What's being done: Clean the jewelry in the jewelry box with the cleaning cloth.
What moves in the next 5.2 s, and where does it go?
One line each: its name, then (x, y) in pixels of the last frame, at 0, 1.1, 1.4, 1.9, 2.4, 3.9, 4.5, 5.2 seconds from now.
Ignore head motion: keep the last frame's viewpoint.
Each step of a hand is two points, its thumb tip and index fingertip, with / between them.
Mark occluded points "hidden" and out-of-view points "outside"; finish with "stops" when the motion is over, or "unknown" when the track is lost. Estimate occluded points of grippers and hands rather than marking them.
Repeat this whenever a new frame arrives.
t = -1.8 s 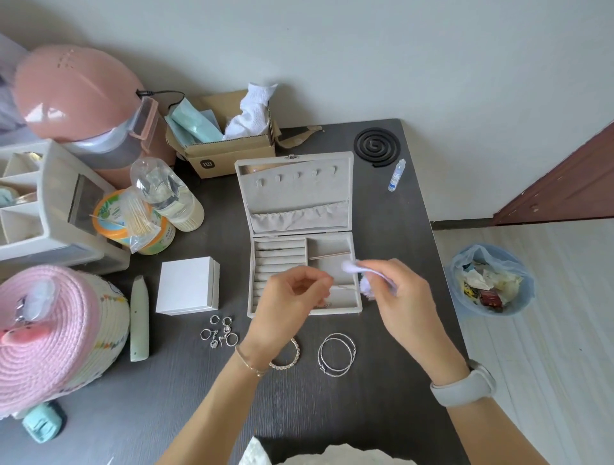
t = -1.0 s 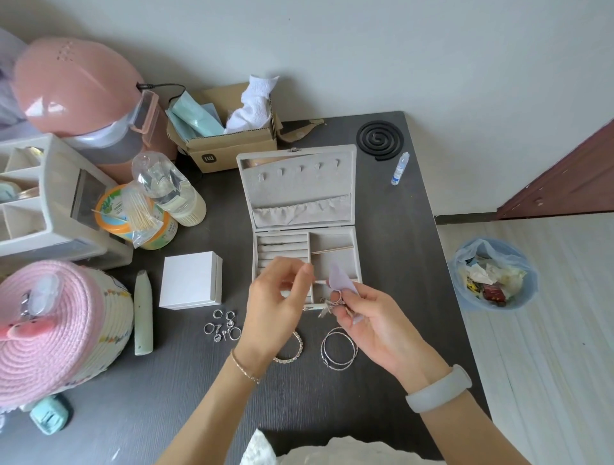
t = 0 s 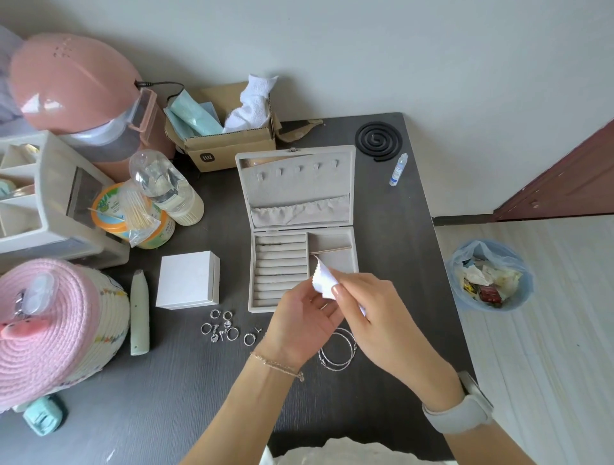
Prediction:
small lavender cleaning cloth: (328, 282) (353, 288) (354, 278) (330, 288) (342, 285) (363, 285) (351, 284) (339, 301)
silver chain bracelet with heart charm: hidden (324, 287) (319, 304) (315, 306) (312, 310) (361, 293) (354, 320) (323, 286)
left hand: (329, 278)/(338, 277) (343, 290)/(342, 279) (328, 283)/(332, 279) (326, 282)/(335, 284) (320, 285)/(328, 279) (310, 285)/(326, 287) (319, 284)/(326, 283) (321, 280)/(322, 284)
right hand: (334, 281)/(312, 273) (363, 276)/(367, 246) (365, 270)/(366, 272) (331, 299)/(326, 285) (370, 272)/(362, 271) (365, 268)/(345, 286) (345, 274)/(334, 285) (339, 287)/(328, 294)

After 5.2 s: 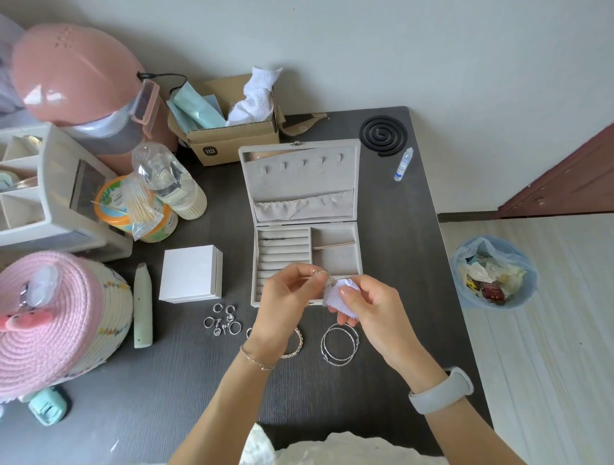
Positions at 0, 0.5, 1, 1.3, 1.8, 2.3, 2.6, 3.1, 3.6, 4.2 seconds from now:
small lavender cleaning cloth: (342, 296) (343, 292) (334, 278) (321, 293) (325, 284) (324, 291) (306, 300) (307, 300) (282, 340) (275, 331)
silver chain bracelet with heart charm: (326, 281) (312, 270) (315, 277) (302, 263) (285, 261) (301, 266) (284, 279) (285, 274) (249, 334) (254, 325)
left hand: (324, 274)/(325, 279) (289, 252)/(291, 259) (327, 260)/(333, 256) (289, 245)/(289, 247) (248, 230)/(258, 235) (283, 229)/(289, 236) (262, 226)/(269, 232) (259, 239)/(266, 245) (219, 303)/(222, 307) (262, 319)/(264, 316)
right hand: (343, 282)/(332, 289) (343, 282)/(337, 292) (328, 257)/(321, 289) (315, 273)/(314, 308) (328, 273)/(316, 292) (325, 269)/(315, 286) (316, 275)/(282, 289) (309, 285)/(298, 306) (280, 336)/(279, 351) (275, 324)/(263, 320)

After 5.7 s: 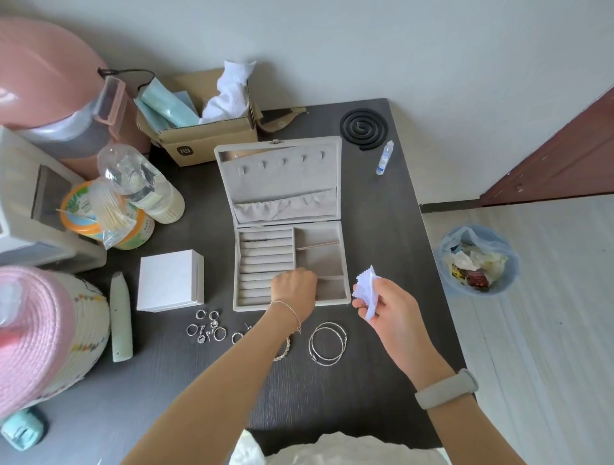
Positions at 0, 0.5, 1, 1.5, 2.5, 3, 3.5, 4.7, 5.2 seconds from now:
small lavender cleaning cloth: (366, 291) (368, 287) (351, 286) (351, 293) (316, 298) (308, 320) (317, 328) (319, 324) (362, 305)
thin silver chain: hidden hidden hidden hidden (317, 306) (297, 299) (277, 291) (290, 314) (316, 301)
left hand: (309, 285)/(305, 281) (311, 283)/(310, 282) (309, 278)/(312, 273) (309, 272)/(314, 269) (313, 276)/(317, 275) (306, 276)/(314, 275) (266, 255)/(267, 254) (295, 312)/(302, 301) (288, 286)/(293, 283)
right hand: (367, 286)/(357, 287) (356, 278)/(354, 282) (345, 275)/(349, 287) (341, 274)/(349, 296) (331, 270)/(294, 274) (302, 300)/(289, 285) (311, 306)/(306, 303) (308, 307)/(302, 304) (356, 292)/(346, 294)

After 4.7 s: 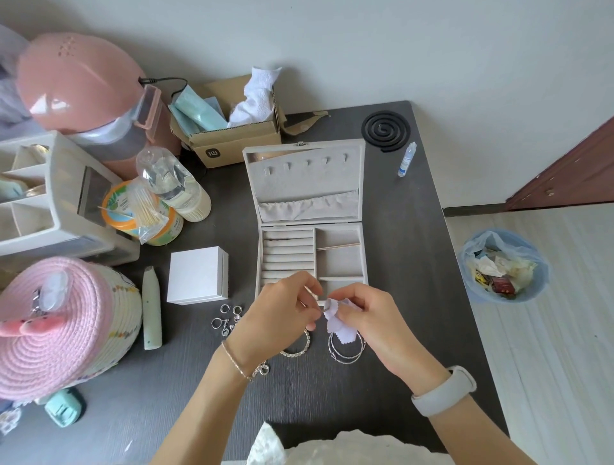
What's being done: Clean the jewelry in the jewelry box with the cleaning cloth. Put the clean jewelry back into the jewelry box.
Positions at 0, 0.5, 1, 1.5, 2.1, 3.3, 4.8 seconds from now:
small lavender cleaning cloth: (341, 320) (382, 305) (403, 294) (400, 287) (411, 284) stops
thin silver chain: (319, 301) (337, 296) (351, 293) (351, 285) stops
thin silver double bangle: (346, 345) (346, 345) (346, 345) (346, 345) (347, 345) (336, 252) (340, 248)
left hand: (317, 307)/(325, 297) (310, 283)/(316, 280) (338, 290)/(348, 287) (326, 309)/(328, 306) (327, 318)/(328, 314) (319, 258)/(320, 255) (318, 234)/(326, 238)
right hand: (330, 303)/(324, 300) (377, 291)/(367, 293) (408, 287)/(392, 275) (397, 286)/(390, 273) (353, 334)/(356, 332) (349, 240)/(347, 245) (343, 260)/(347, 259)

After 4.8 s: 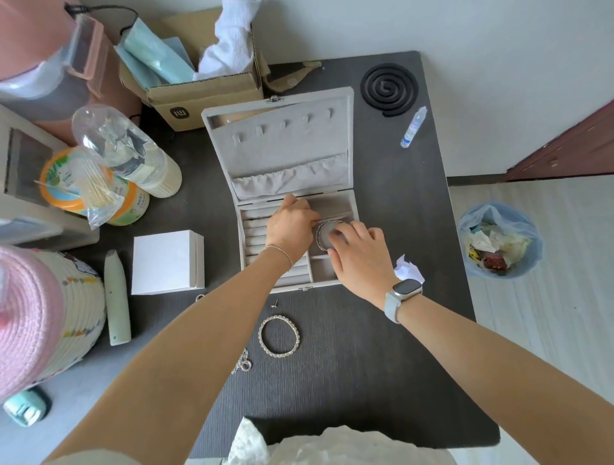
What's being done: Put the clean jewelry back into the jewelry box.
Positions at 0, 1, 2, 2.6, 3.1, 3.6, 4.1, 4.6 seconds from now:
twisted silver bangle: (279, 337) (279, 337) (322, 213) (324, 215) (327, 211) stops
small stud earring: (252, 316) (252, 316) (252, 316) (252, 316) (252, 316) (256, 298) (260, 281) (269, 279)
small stud earring: (274, 305) (274, 305) (274, 305) (274, 305) (274, 305) (276, 292) (278, 279) (279, 278)
left hand: (306, 216)/(315, 220) (313, 221)/(326, 213) (305, 221)/(308, 214) (319, 236)/(310, 227) (238, 283)/(237, 269) (248, 318)/(250, 314) (247, 281)/(256, 277) (256, 273)/(267, 273)
right hand: (334, 248)/(339, 245) (332, 259)/(330, 252) (346, 211)/(337, 208) (344, 222)/(347, 225) (301, 291)/(295, 286) (280, 330)/(276, 321) (281, 280)/(276, 274) (283, 274)/(278, 276)

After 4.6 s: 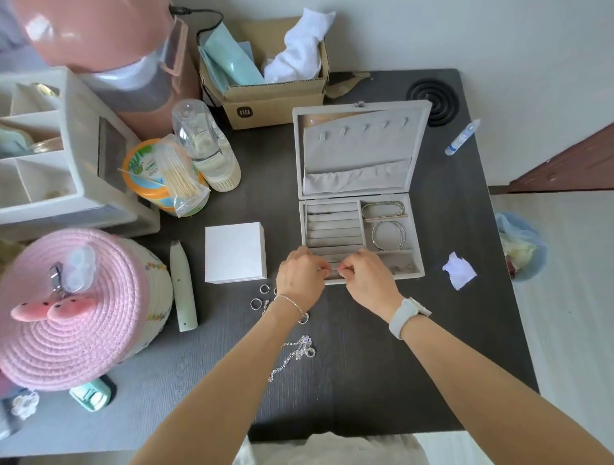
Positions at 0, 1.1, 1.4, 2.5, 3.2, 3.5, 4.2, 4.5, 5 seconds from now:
small silver ring: (265, 289) (261, 289) (260, 289) (318, 208) stops
ornate silver ring: (271, 289) (271, 289) (284, 290) (336, 210) (322, 209) stops
thin silver ring: (256, 304) (256, 304) (256, 304) (256, 304) (256, 304) (256, 304) (250, 305) (270, 298) (284, 271)
silver ring with charm: (269, 310) (269, 310) (269, 310) (269, 310) (269, 310) (269, 310) (273, 304) (276, 299) (325, 257)
left hand: (322, 264)/(329, 265) (259, 291)/(256, 284) (265, 287)/(264, 284) (307, 221)/(317, 211) (267, 291)/(273, 279) (256, 313)/(255, 295) (248, 308)/(247, 301) (271, 307)/(273, 288) (280, 275)/(286, 271)
right hand: (347, 265)/(340, 268) (277, 281)/(277, 268) (284, 281)/(287, 281) (339, 208)/(337, 209) (331, 224)/(326, 214) (279, 295)/(277, 287) (275, 300)/(277, 301) (273, 291)/(269, 294) (322, 248)/(321, 249)

